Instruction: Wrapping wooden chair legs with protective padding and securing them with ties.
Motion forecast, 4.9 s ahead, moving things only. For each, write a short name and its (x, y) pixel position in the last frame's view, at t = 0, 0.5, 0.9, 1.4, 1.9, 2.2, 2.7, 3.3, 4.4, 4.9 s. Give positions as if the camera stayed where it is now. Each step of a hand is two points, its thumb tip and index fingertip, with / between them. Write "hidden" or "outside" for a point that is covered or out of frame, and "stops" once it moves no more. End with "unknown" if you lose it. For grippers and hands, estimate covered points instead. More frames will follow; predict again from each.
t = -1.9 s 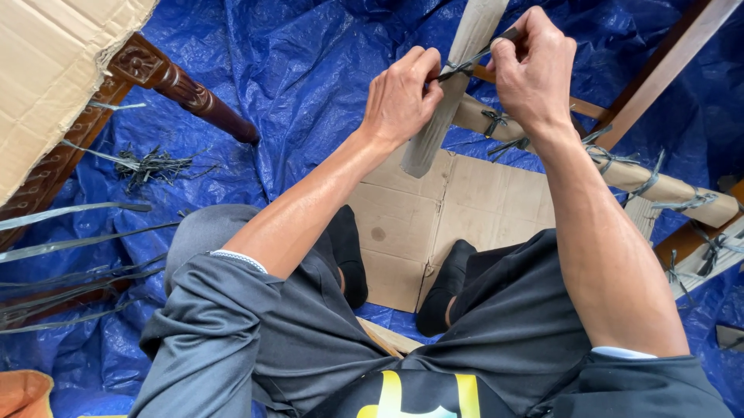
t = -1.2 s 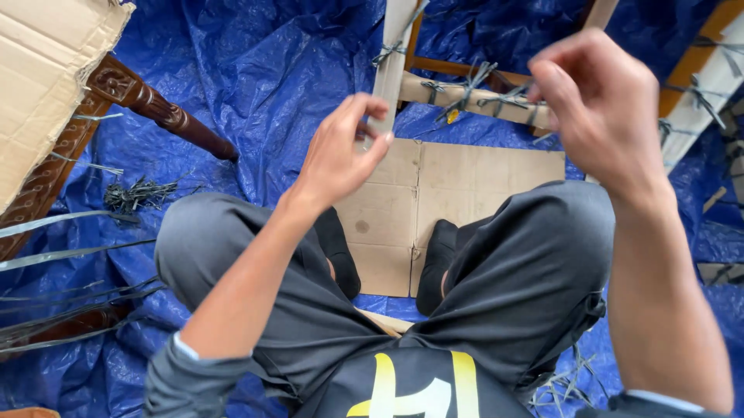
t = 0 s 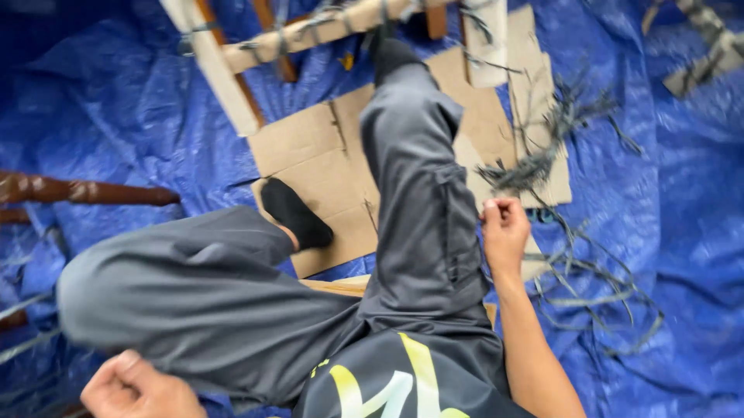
bundle of grey plastic ties: (546, 145) (546, 145) (591, 131) (552, 132) (266, 179) (285, 197) (307, 203) (320, 211) stops
grey plastic tie strip: hidden hidden hidden hidden hidden hidden hidden (285, 179) (333, 135) (317, 121)
left hand: (129, 354)/(134, 364) (280, 261)/(271, 257) (339, 250)/(333, 243) (334, 240)/(330, 232) (286, 219)/(301, 216) (297, 217)/(299, 215) (287, 186)/(290, 192) (286, 183)/(286, 182) (254, 162)/(267, 158) (271, 117)/(290, 117)
right hand: (489, 200)/(489, 204) (586, 182)/(607, 182) (580, 168)/(601, 167) (667, 178)/(661, 191) (326, 205)/(326, 205) (327, 203)/(328, 206) (331, 213)/(333, 211) (336, 218)/(334, 216) (341, 147)/(335, 148) (304, 116)/(305, 115)

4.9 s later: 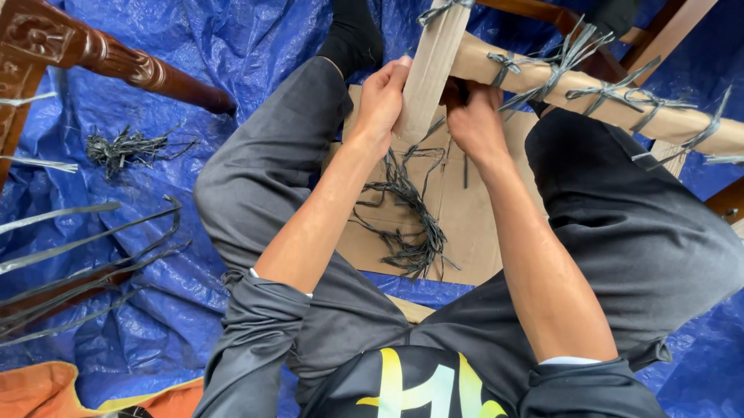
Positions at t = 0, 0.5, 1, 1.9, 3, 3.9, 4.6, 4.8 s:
grey plastic tie strip: (456, 99) (453, 80) (408, 64) (424, 81) (414, 82) (417, 82) (419, 82) (415, 86)
left hand: (404, 60)/(424, 72) (395, 71)/(413, 72) (364, 51)/(372, 46) (390, 83)/(391, 89) (405, 98)/(400, 62) (415, 68)/(407, 94) (379, 46)/(382, 53) (383, 62)/(385, 57)
right hand: (446, 85)/(445, 82) (463, 78)/(457, 87) (455, 114)/(459, 78) (447, 84)/(447, 78) (421, 82)/(416, 80) (415, 92)/(425, 89) (446, 105)/(458, 113) (447, 108)/(458, 112)

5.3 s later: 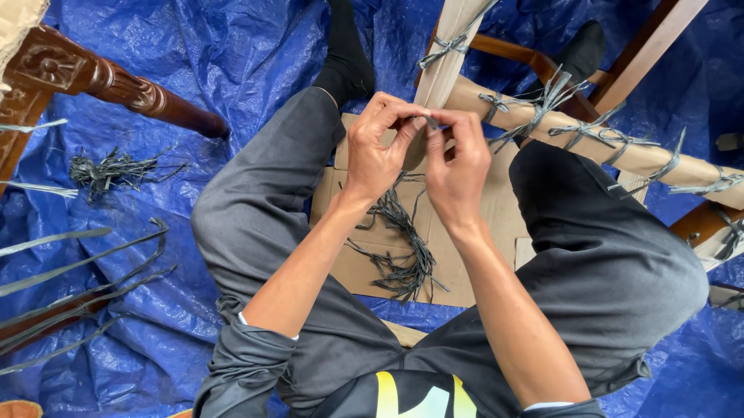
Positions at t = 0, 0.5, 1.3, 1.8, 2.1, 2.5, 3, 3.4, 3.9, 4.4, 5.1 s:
bundle of grey plastic ties: (406, 235) (406, 235) (406, 235) (406, 235) (406, 235) (406, 235) (406, 235) (406, 235) (406, 235) (418, 252) (417, 256)
grey plastic tie strip: hidden hidden hidden hidden hidden hidden hidden hidden hidden (393, 198) (362, 156)
left hand: (423, 119)/(425, 110) (386, 109)/(391, 97) (421, 119)/(418, 98) (401, 113)/(410, 100) (415, 120)/(412, 108) (418, 118)/(414, 112) (422, 114)/(422, 101) (410, 108)/(410, 93) (392, 201)/(386, 202) (401, 204)/(406, 203) (350, 161)/(354, 151)
right hand: (432, 121)/(437, 112) (429, 119)/(431, 117) (422, 116)/(420, 111) (420, 119)/(419, 115) (424, 123)/(425, 112) (427, 116)/(436, 109) (430, 115)/(443, 117) (430, 145)/(447, 140) (451, 244)/(462, 235) (415, 251)/(434, 239) (422, 220)/(431, 203)

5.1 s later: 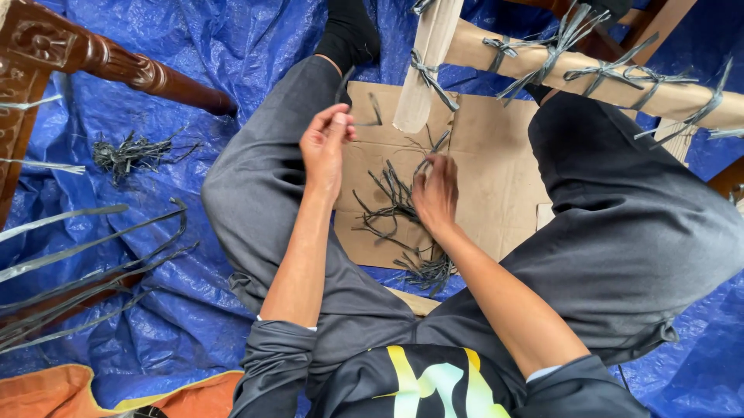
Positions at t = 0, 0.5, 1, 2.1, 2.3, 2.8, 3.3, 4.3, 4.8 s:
grey plastic tie strip: (351, 110) (397, 135) (401, 98) (399, 117) (411, 123) (416, 108) (408, 111) (414, 93) (389, 98)
left hand: (338, 115)/(343, 106) (376, 123)/(376, 109) (399, 63)/(416, 67) (395, 121)/(398, 110) (404, 115)/(401, 103) (402, 85)/(396, 93) (401, 92)/(397, 113) (401, 98)/(401, 93) (364, 88)/(368, 84)
right hand: (420, 177)/(430, 160) (427, 140)/(421, 139) (431, 91)/(424, 90) (405, 111)/(400, 94) (402, 122)/(394, 106) (408, 108)/(411, 99) (404, 110)/(412, 107) (418, 94)/(430, 84) (406, 95)/(406, 96)

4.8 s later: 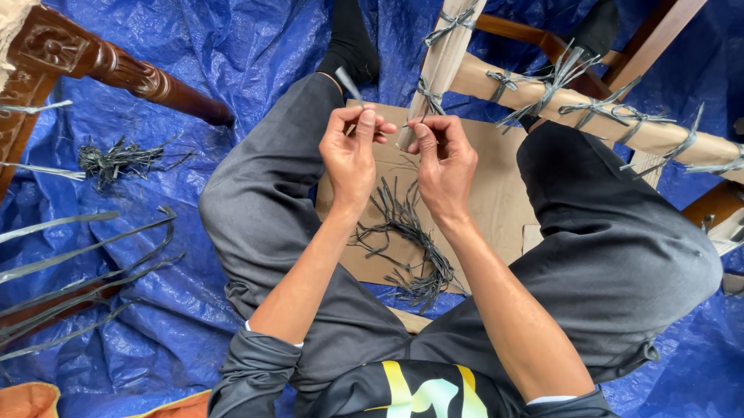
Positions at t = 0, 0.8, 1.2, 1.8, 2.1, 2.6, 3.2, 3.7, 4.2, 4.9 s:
bundle of grey plastic ties: (416, 238) (416, 238) (416, 238) (416, 238) (416, 238) (412, 237) (414, 232) (418, 222) stops
grey plastic tie strip: (398, 125) (417, 125) (421, 136) (421, 131) stops
grey plastic tie strip: hidden hidden hidden hidden hidden hidden (384, 186) (390, 178) (375, 160) (370, 163)
left hand: (378, 118)/(382, 114) (406, 131)/(409, 121) (414, 134)/(409, 126) (408, 115)/(405, 119) (381, 121)/(383, 123) (387, 187)/(385, 183) (385, 178)/(379, 182) (392, 179)/(391, 180) (371, 151)/(372, 150) (353, 140)/(355, 138)
right hand: (417, 126)/(417, 127) (416, 133)/(417, 129) (420, 131)/(427, 126) (433, 139)/(440, 141) (448, 168)/(451, 169) (403, 245)/(427, 224) (409, 225)/(416, 221) (410, 217)/(421, 206) (414, 216)/(420, 216) (373, 189)/(384, 166)

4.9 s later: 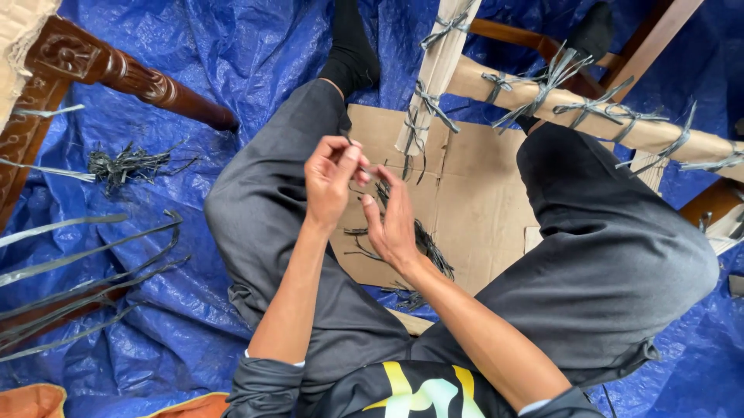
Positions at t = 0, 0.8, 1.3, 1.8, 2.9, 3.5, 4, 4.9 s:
grey plastic tie strip: (365, 170) outside outside outside outside outside outside outside
left hand: (348, 147)/(350, 145) outside outside outside outside outside outside outside
right hand: (369, 195)/(379, 172) outside outside outside outside outside outside outside

